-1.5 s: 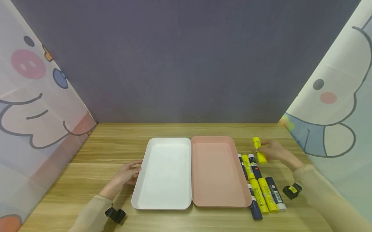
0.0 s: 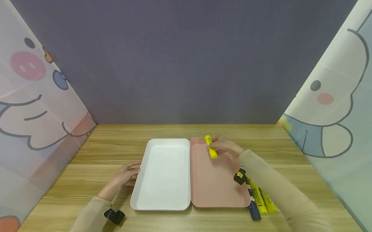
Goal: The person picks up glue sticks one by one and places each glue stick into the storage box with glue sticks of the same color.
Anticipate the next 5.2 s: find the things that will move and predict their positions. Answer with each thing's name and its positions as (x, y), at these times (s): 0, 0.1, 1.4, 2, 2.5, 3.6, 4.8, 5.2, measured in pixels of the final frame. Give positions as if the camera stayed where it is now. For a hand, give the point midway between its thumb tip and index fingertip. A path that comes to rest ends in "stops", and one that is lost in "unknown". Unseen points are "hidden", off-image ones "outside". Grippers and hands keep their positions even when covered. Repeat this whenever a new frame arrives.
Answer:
yellow glue stick: (211, 147) (209, 148) (199, 153) (195, 153) stops
right hand: (209, 145) (207, 146) (197, 155) (199, 155) (201, 152) (222, 152) (261, 162) (270, 170)

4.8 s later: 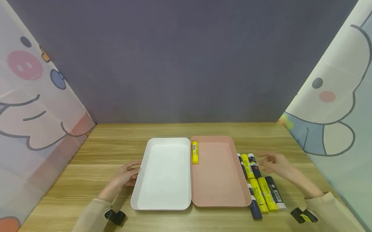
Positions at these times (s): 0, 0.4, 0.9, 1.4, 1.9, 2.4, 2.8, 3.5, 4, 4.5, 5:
navy glue stick with white base: (275, 193) (275, 193) (275, 193) (275, 193) (276, 194) (276, 194) (276, 194) (277, 189) (273, 180) (263, 171) (251, 164)
right hand: (262, 162) (271, 170) (276, 178) (277, 183) (276, 185) (275, 186) (274, 187) (276, 180) (273, 171) (263, 164) (250, 157)

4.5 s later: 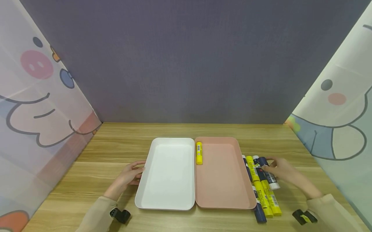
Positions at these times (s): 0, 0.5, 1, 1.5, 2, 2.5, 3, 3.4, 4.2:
navy glue stick with white base: (268, 173) (256, 166) (241, 159) (223, 155) (209, 155) (197, 155) (189, 154) (184, 154) (180, 156)
right hand: (268, 166) (255, 159) (239, 152) (221, 148) (204, 148) (193, 148) (186, 148) (181, 148) (179, 151)

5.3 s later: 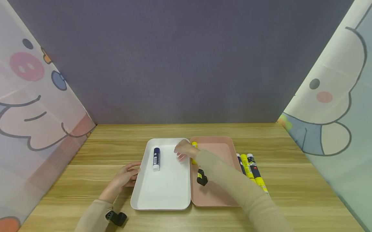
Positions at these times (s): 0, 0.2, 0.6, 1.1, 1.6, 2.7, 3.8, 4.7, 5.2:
right hand: (173, 154) (172, 153) (174, 155) (181, 157) (193, 154) (228, 148) (253, 155) (259, 162) (258, 164)

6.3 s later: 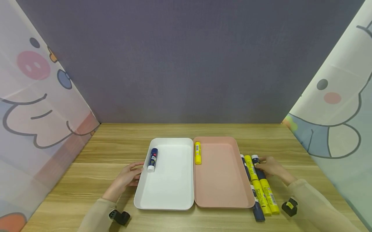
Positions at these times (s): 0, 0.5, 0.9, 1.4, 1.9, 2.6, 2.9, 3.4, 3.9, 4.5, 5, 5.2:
navy glue stick with white base: (259, 167) (259, 166) (259, 160) (253, 154) (241, 150) (222, 147) (214, 147) (204, 147) (193, 147) (182, 151) (179, 155) (179, 156)
right hand: (262, 166) (264, 164) (262, 158) (253, 152) (241, 147) (222, 143) (213, 143) (201, 144) (192, 145) (180, 150) (178, 154) (179, 154)

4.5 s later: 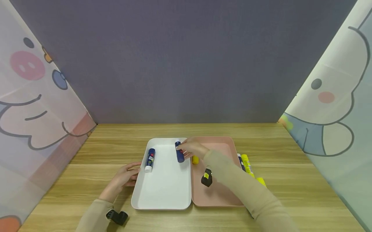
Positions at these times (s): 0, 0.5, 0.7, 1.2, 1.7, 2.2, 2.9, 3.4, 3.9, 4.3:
navy glue stick with white base: (180, 151) (177, 155) (176, 156) (176, 158) (177, 159) (176, 160) (185, 159) stops
right hand: (177, 150) (176, 154) (176, 154) (176, 156) (175, 158) (175, 158) (179, 155) (188, 154) (201, 153) (212, 152)

